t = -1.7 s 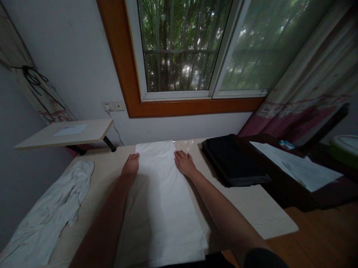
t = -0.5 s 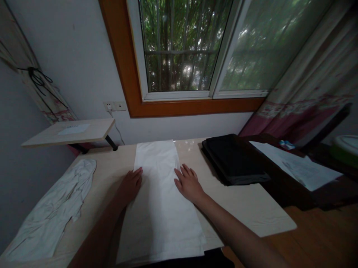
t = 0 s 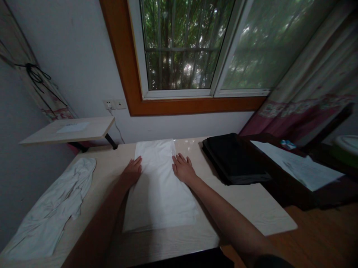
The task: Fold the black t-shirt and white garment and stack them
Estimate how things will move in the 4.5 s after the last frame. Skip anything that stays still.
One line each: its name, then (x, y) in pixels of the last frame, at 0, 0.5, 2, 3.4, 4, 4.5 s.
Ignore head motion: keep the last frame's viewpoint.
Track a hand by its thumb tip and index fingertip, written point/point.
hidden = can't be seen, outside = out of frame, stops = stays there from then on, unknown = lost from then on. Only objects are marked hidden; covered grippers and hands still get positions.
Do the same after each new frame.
left hand: (140, 166)/(144, 161) (142, 180)/(146, 177) (123, 227)/(128, 230) (148, 176)/(147, 166) (131, 176)/(132, 171) (130, 177)/(130, 179)
right hand: (174, 165)/(172, 157) (179, 173)/(175, 169) (187, 211)/(188, 210) (165, 175)/(166, 164) (173, 176)/(173, 166) (174, 176)/(174, 166)

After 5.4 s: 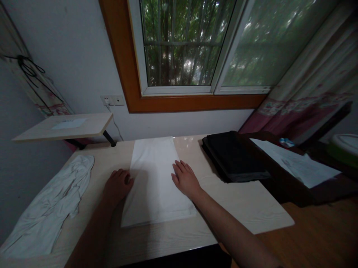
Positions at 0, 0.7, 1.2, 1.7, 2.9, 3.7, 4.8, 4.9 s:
left hand: (131, 178)/(130, 178) (128, 182)/(127, 184) (125, 182)/(124, 183) (127, 180)/(128, 180) (136, 175)/(134, 164) (127, 171)/(129, 165) (131, 173)/(130, 165) (131, 173)/(130, 165)
right hand: (174, 174)/(173, 165) (180, 177)/(173, 175) (182, 180)/(178, 183) (184, 186)/(177, 187) (180, 182)/(174, 176) (182, 180)/(176, 174) stops

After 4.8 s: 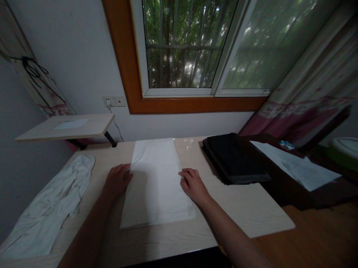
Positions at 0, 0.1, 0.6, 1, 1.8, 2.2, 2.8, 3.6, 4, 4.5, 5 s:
white garment folded into a rectangle: (156, 181) (156, 181) (156, 181) (156, 181) (156, 182) (157, 189) (157, 194) (158, 195) stops
left hand: (131, 174)/(131, 166) (131, 173)/(131, 166) (129, 173)/(131, 166) (129, 173)/(130, 166) (132, 176)/(133, 166) (132, 188)/(135, 186) (130, 207)/(133, 208) (134, 174)/(131, 164) (132, 178)/(133, 168) (131, 190)/(134, 181) (148, 164)/(150, 156)
right hand: (184, 180)/(178, 175) (184, 180)/(178, 175) (184, 180)/(178, 175) (184, 178)/(179, 172) (180, 172)/(178, 166) (183, 184)/(180, 186) (189, 205)/(186, 207) (178, 170)/(176, 161) (179, 171)/(175, 167) (182, 180)/(180, 179) (157, 163)/(158, 155)

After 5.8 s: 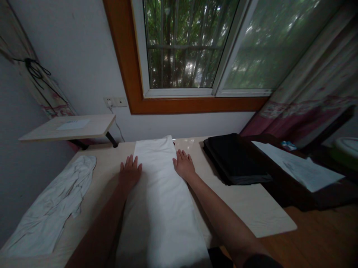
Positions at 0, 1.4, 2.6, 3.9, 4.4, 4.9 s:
left hand: (140, 165)/(137, 157) (138, 173)/(141, 166) (130, 177)/(130, 166) (136, 160)/(138, 154) (134, 175)/(135, 166) unknown
right hand: (175, 159)/(177, 152) (176, 168)/(175, 165) (183, 167)/(182, 157) (177, 162)/(174, 153) (184, 176)/(180, 165) (187, 205)/(181, 190)

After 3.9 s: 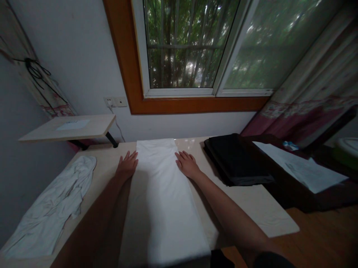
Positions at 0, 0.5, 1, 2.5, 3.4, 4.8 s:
white garment folded into a rectangle: (161, 196) (161, 196) (161, 196) (161, 196) (159, 165) (160, 191)
left hand: (137, 161)/(138, 154) (134, 175)/(135, 167) unknown
right hand: (177, 163)/(175, 153) (184, 176)/(181, 166) (187, 206)/(181, 191) (189, 193)/(180, 193) (181, 156)/(179, 158) (184, 179)/(179, 177)

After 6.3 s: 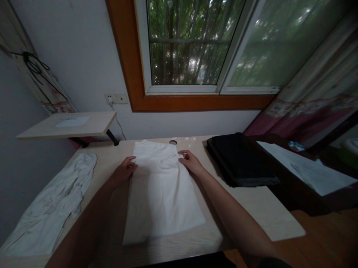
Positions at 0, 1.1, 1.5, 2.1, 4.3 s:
left hand: (138, 165)/(136, 159) (137, 163)/(135, 163) (137, 163)/(135, 161) (136, 173)/(132, 161) (137, 154)/(133, 149)
right hand: (179, 160)/(179, 153) (182, 156)/(182, 157) (181, 158)/(182, 156) (178, 170)/(180, 158) (176, 148)/(177, 143)

